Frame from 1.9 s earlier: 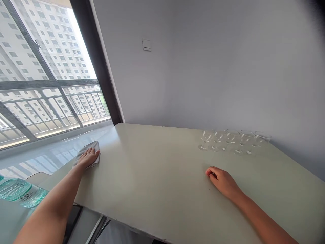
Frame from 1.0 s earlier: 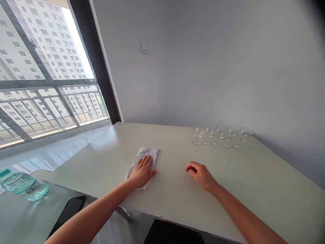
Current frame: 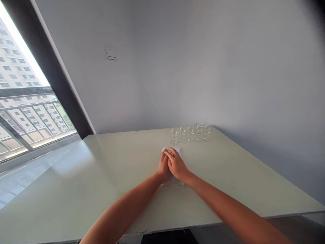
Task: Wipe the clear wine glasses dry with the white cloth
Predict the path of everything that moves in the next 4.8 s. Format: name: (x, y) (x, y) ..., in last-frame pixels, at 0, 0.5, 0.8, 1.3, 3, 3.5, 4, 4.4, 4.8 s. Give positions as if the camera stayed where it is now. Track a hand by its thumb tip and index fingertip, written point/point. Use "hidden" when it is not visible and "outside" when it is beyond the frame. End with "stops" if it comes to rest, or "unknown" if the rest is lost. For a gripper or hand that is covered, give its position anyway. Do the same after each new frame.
white cloth: (173, 167) (184, 165) (232, 158) (185, 158) hidden (173, 169) (184, 166) (185, 164) (187, 164)
clear wine glass: (174, 135) (174, 135) (174, 135) (174, 135) (157, 149) (160, 153) (168, 154) (170, 157) (171, 155)
left hand: (167, 157)/(167, 149) (155, 155)/(154, 152) (158, 156)/(156, 152) (159, 156)/(157, 152) (160, 152)/(154, 145) (164, 157)/(162, 149) (168, 157)/(168, 150) (167, 154)/(168, 162) (167, 154)/(166, 161)
right hand: (171, 162)/(164, 156) (184, 172)/(180, 161) (230, 159)/(227, 157) (180, 160)/(179, 154) unknown

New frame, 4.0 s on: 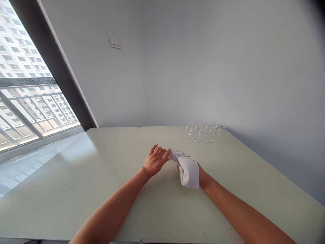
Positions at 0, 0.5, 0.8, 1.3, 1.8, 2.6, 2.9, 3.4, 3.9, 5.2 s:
white cloth: (187, 169) (189, 169) (190, 168) (190, 170) (173, 168) (180, 171) (177, 168) (169, 178) (170, 183) (162, 183)
clear wine glass: (170, 155) (172, 158) (173, 156) (173, 156) (159, 167) (175, 161) (172, 160) (176, 152) (161, 158) (122, 142)
left hand: (170, 158)/(170, 151) (169, 155)/(169, 163) (169, 155)/(167, 162) (168, 159)/(165, 157) (157, 166)/(156, 176) (167, 169)/(170, 166) (167, 165)/(169, 165) (167, 164)/(168, 159) (168, 162)/(164, 156) (128, 142)/(122, 138)
right hand: (180, 159)/(183, 164) (182, 160)/(182, 165) (182, 160)/(182, 163) (181, 159)/(177, 159) (175, 168)/(167, 169) (184, 152)/(185, 161) (184, 153)/(183, 161) (172, 160)/(169, 163) (171, 163)/(168, 169) (166, 169)/(166, 171)

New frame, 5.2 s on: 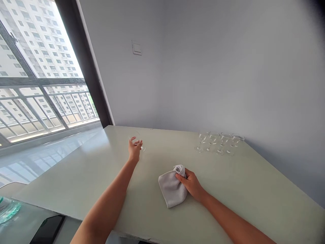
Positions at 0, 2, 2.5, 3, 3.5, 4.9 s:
white cloth: (173, 187) (173, 197) (189, 171) (188, 175) (188, 179) (190, 176)
clear wine glass: (136, 142) (124, 135) stops
clear wine glass: (200, 142) hidden (174, 149) (183, 166) (182, 164) (184, 167)
right hand: (178, 174)/(176, 176) (176, 182)/(175, 184) (194, 174)/(191, 164) (190, 170)/(192, 164) (188, 170)/(185, 166) (190, 172)/(187, 169)

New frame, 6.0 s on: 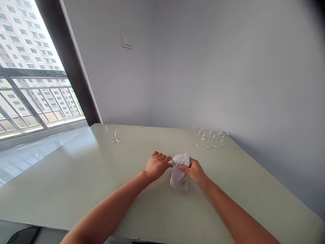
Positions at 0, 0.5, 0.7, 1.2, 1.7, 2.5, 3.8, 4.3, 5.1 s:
white cloth: (180, 171) (178, 173) (178, 174) (175, 166) (172, 158) (183, 165) (187, 186) (180, 183) (174, 186)
clear wine glass: (175, 161) (174, 162) (173, 163) (166, 165) (169, 162) (179, 166) (173, 157) (167, 153) (162, 151)
left hand: (173, 165)/(171, 162) (171, 165)/(169, 161) (172, 168)/(166, 168) (162, 167)/(165, 171) (168, 167)/(167, 170) (174, 173)/(178, 169) (175, 160)/(178, 155) (173, 157)/(166, 149) (167, 152)/(163, 147)
right hand: (180, 166)/(179, 163) (178, 164)/(176, 162) (178, 174)/(175, 167) (180, 170)/(171, 167) (174, 169)/(170, 160) (195, 154)/(184, 154) (178, 167)/(180, 176) (180, 168)/(174, 166) (174, 168)/(173, 173)

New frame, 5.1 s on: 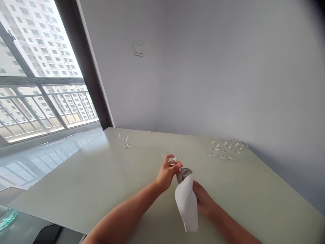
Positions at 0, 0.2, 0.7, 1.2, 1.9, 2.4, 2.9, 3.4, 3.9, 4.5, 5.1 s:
white cloth: (186, 200) (187, 202) (183, 200) (185, 192) (196, 192) (199, 191) (184, 184) (191, 185) (196, 177) (189, 181) (190, 186)
clear wine glass: (174, 163) (155, 152) (123, 146) (121, 144) stops
clear wine glass: (213, 148) (213, 148) (213, 148) (213, 148) (213, 148) (191, 143) (170, 154) (171, 158) (177, 161) (187, 169) (186, 174)
left hand: (179, 164)/(174, 157) (162, 154)/(156, 148) (127, 147)/(122, 144) (123, 152)/(118, 148) (214, 152)/(208, 145) (194, 149)/(192, 146) (172, 160)/(171, 156) (170, 163)/(170, 159) (169, 164)/(172, 156) (179, 170)/(186, 165) (182, 179)/(181, 170)
right hand: (186, 181)/(185, 185) (184, 184)/(183, 186) (187, 179)/(181, 178) (190, 173)/(189, 177) (188, 179)/(190, 168) (194, 174)/(193, 175) (194, 168)/(190, 167) (192, 173)/(191, 177) (199, 175)/(194, 169) (192, 174)/(188, 174) (191, 180)/(187, 177)

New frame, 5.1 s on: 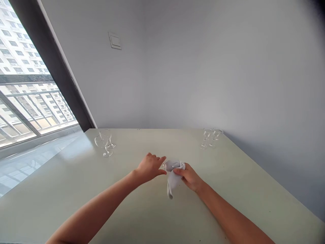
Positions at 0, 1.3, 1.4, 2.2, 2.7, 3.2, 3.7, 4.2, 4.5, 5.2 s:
white cloth: (174, 176) (171, 173) (177, 173) (174, 173) (175, 183) (171, 169) (179, 172) (177, 177) (174, 181) (170, 172)
clear wine glass: (170, 165) (168, 169) (171, 170) (182, 157) (171, 157) (162, 152) (162, 152) (121, 156) (102, 154) (99, 154)
left hand: (167, 171)/(166, 163) (166, 175)/(167, 168) (170, 176)/(168, 163) (179, 166)/(179, 157) (175, 161)/(177, 158) (164, 149)/(166, 153) (170, 154)/(163, 148) (128, 154)/(120, 149) (106, 155)/(95, 151) (97, 160)/(86, 153)
right hand: (175, 170)/(171, 168) (173, 170)/(168, 164) (179, 162)/(173, 160) (180, 161)/(176, 164) (178, 165)/(174, 174) (176, 170)/(172, 162) (178, 165)/(174, 166) (176, 170)/(175, 169) (174, 172)/(173, 172) (181, 168)/(173, 160)

